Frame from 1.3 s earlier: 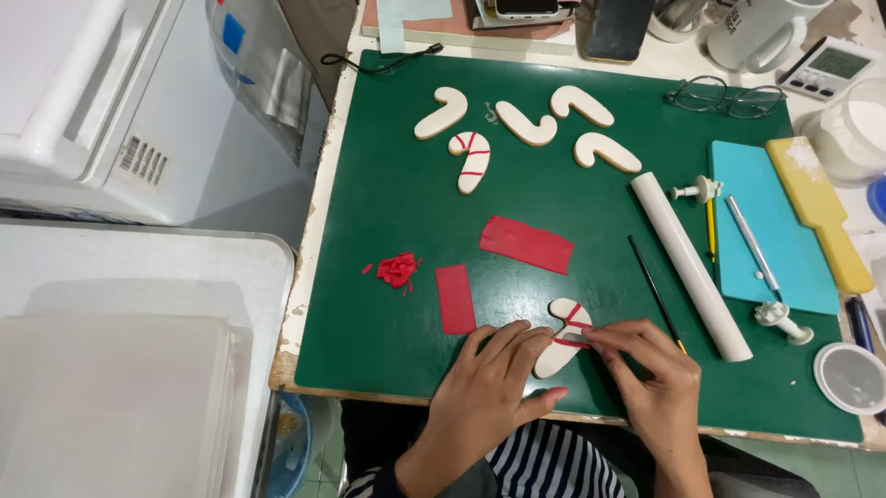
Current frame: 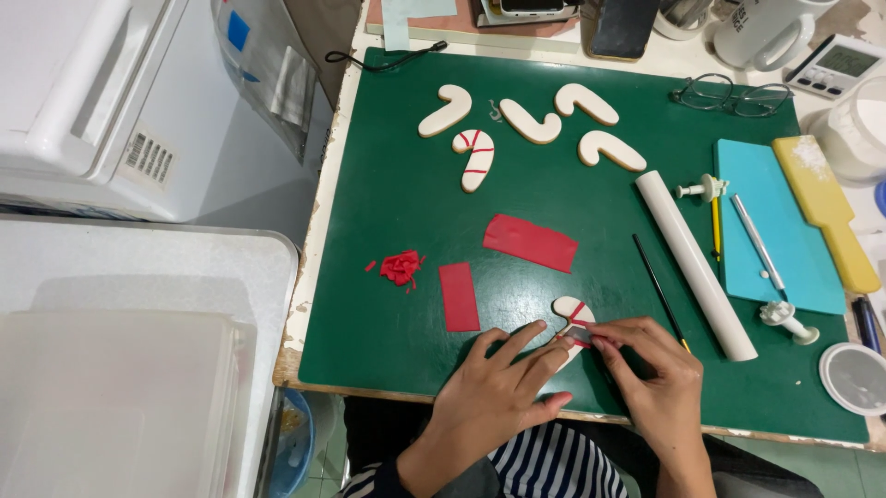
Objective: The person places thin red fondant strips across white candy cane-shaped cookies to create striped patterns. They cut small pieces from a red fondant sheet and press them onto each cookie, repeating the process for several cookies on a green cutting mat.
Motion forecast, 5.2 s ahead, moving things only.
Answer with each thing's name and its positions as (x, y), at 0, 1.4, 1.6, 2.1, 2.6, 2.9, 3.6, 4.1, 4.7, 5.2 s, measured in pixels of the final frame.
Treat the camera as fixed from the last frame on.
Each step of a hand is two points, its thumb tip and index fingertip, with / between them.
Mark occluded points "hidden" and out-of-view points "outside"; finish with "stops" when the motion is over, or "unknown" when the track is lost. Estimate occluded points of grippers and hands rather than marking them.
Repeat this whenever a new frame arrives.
small metal blade: (580, 335) (618, 343) (622, 332) (618, 352) (604, 343) (602, 343) (599, 343) (602, 346) (629, 356) (624, 360)
left hand: (570, 393)/(566, 349) (575, 396)/(571, 350) (563, 378)/(555, 349) (565, 383)/(556, 351) (564, 385)/(556, 347) (563, 384)/(556, 346) (555, 375)/(556, 343) stops
right hand: (597, 340)/(588, 329) (622, 342)/(625, 338) (634, 340)/(632, 331) (636, 354)/(623, 351) (633, 344)/(612, 344) (630, 343)/(610, 346) (628, 343)/(608, 343) (631, 344)/(608, 345) (640, 372)/(608, 351) (583, 409)/(592, 353)

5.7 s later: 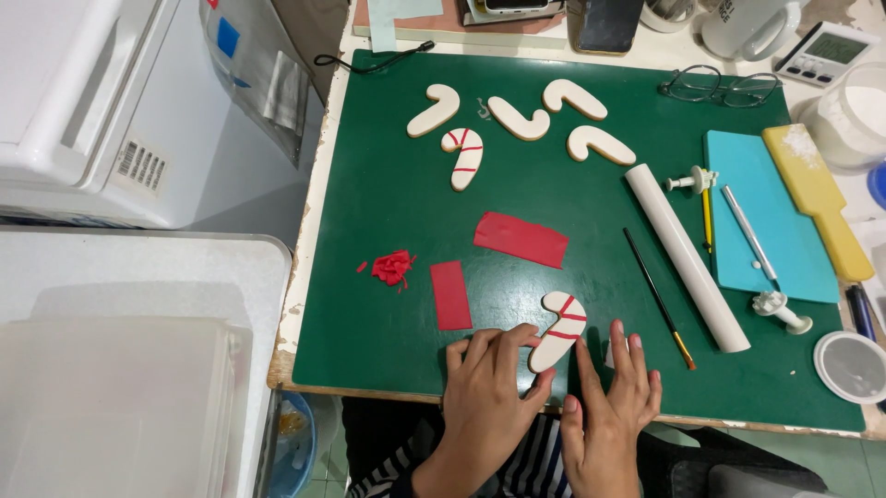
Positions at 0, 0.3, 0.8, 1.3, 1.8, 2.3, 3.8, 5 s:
small metal blade: (611, 354) (611, 354) (611, 354) (611, 354) (611, 354) hidden (585, 385) (438, 337)
left hand: (543, 361)/(535, 334) (543, 365)/(536, 334) (547, 367)/(545, 328) (540, 361)/(534, 336) (537, 361)/(533, 337) (537, 363)/(534, 338) (571, 400)/(563, 395) (378, 307)/(378, 292)
right hand: (572, 396)/(577, 342) (576, 389)/(580, 338) (570, 387)/(570, 335) (573, 393)/(577, 341) (571, 393)/(581, 341) (556, 390)/(556, 337) (586, 395)/(596, 384) (463, 342)/(445, 337)

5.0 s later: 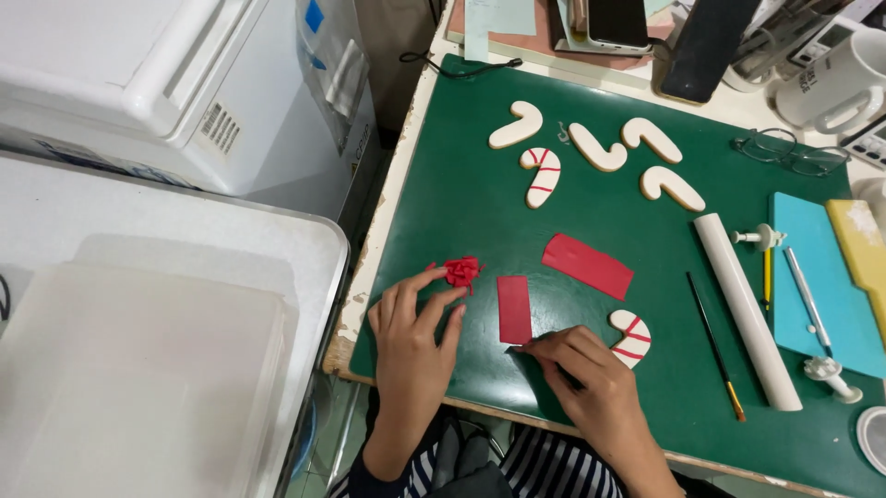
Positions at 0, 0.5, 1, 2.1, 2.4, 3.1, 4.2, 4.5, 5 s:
small metal blade: (518, 349) (510, 344) (507, 337) (505, 340) (506, 339) (512, 339) (609, 355) (660, 364) (636, 363)
thin red fondant strip: hidden hidden hidden hidden hidden (512, 347) (605, 359) (654, 370) (630, 368)
left hand: (459, 309)/(463, 294) (458, 310)/(459, 301) (453, 313)/(459, 301) (452, 313)/(457, 303) (452, 312)/(458, 302) (451, 312)/(457, 302) (458, 310)/(461, 301) (494, 320)/(498, 311) (599, 377)/(603, 351)
right hand: (542, 358)/(527, 350) (536, 350)/(522, 344) (530, 343)/(516, 336) (527, 349)/(514, 342) (531, 348)/(515, 342) (534, 349)/(518, 341) (634, 363)/(627, 359) (683, 373)/(678, 362) (657, 371)/(649, 361)

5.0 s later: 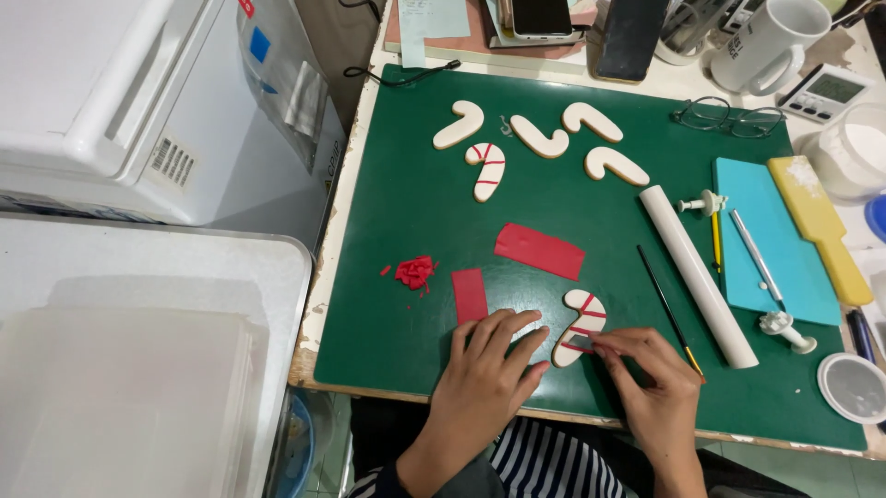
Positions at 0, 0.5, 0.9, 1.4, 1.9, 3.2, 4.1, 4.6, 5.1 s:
small metal blade: (581, 342) (580, 340) (579, 340) (579, 339) (576, 339) (628, 351) (633, 344) (612, 361) (608, 361)
left hand: (545, 359)/(545, 333) (561, 387)/(557, 337) (562, 387)/(561, 340) (564, 400)/(572, 346) (572, 414)/(583, 348) (572, 410)/(561, 335) (579, 424)/(568, 343) (575, 423)/(567, 341) (573, 421)/(568, 345)
right hand: (601, 347)/(593, 338) (597, 349)/(591, 333) (598, 346)/(589, 333) (595, 347)/(589, 331) (598, 346)/(589, 332) (639, 355)/(634, 353) (637, 344)/(629, 346) (621, 358)/(621, 347) (614, 357)/(615, 346)

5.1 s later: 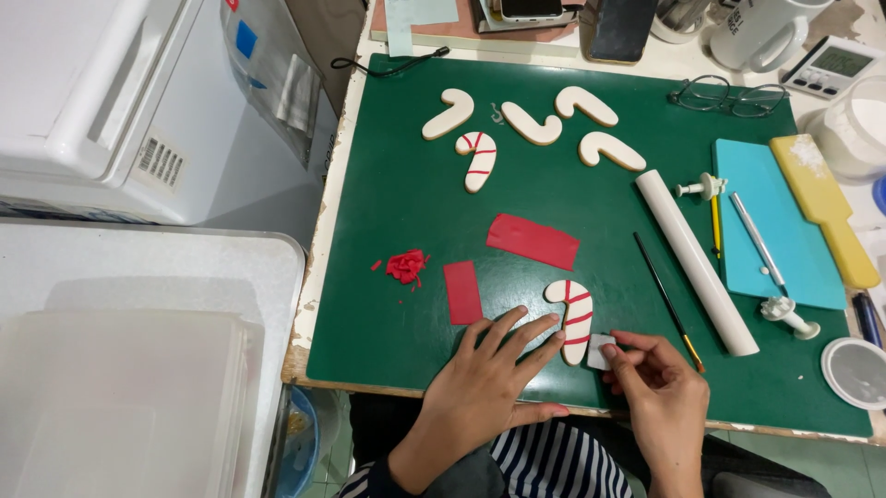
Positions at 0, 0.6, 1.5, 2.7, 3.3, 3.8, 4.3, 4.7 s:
red-striped candy cane cookie: (577, 318) (577, 318) (577, 318) (577, 320) (579, 327) (580, 320) (581, 321) (553, 300)
small metal blade: (602, 351) (600, 352) (607, 361) (628, 378) (614, 398) (619, 393) hidden hidden
thin red fondant strip: (577, 320) (577, 320) (577, 320) (577, 318) (576, 331) (580, 323) (580, 322) (554, 303)
thin red fondant strip: (576, 340) (576, 340) (576, 340) (574, 341) (561, 343) (570, 341) (569, 340) (540, 314)
left hand: (565, 413)/(560, 337) (563, 411)/(561, 336) (561, 407)/(562, 345) (582, 379)/(554, 308) (576, 362)/(551, 307) (561, 362)/(548, 314) (562, 357)/(549, 310) (521, 329)/(522, 288)
right hand: (609, 348)/(609, 337) (607, 348)/(607, 338) (618, 359)/(613, 347) (646, 369)/(635, 376) (636, 382)/(622, 398) (640, 378)/(626, 390) (685, 379)/(674, 380) (701, 357)/(688, 360)

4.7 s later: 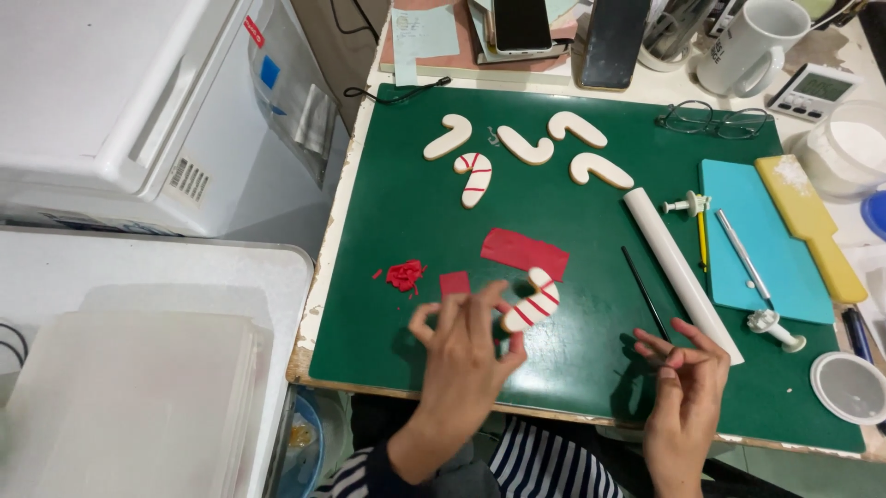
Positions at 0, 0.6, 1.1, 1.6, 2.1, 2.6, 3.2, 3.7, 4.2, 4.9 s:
red-striped candy cane cookie: (536, 303) (420, 197) (431, 189) stops
small metal blade: hidden hidden hidden hidden hidden hidden hidden (453, 324) (444, 329) (433, 324)
plain white candy cane cookie: (451, 138) (451, 138) (451, 138) (451, 132) (521, 217) (553, 333) (526, 325) stops
thin red fondant strip: (537, 307) (421, 196) (433, 189) stops
thin red fondant strip: (523, 317) (413, 207) (427, 204) stops
left hand: (506, 330)/(504, 290) (408, 224)/(386, 182) (434, 151)/(420, 134) (437, 151)/(429, 140) (503, 246)/(489, 221) (543, 371)/(517, 334) (482, 341)/(478, 339) (384, 284)/(385, 266) (394, 300)/(389, 295) (395, 300)/(391, 288)
right hand: (676, 359)/(665, 363) (660, 364)/(652, 363) (660, 357)/(651, 358) (665, 355)/(653, 355) (666, 359)/(661, 359) (661, 360)/(657, 362) (645, 354)/(642, 354) (471, 327)/(453, 316) (462, 336)/(445, 329) (450, 329)/(438, 323)

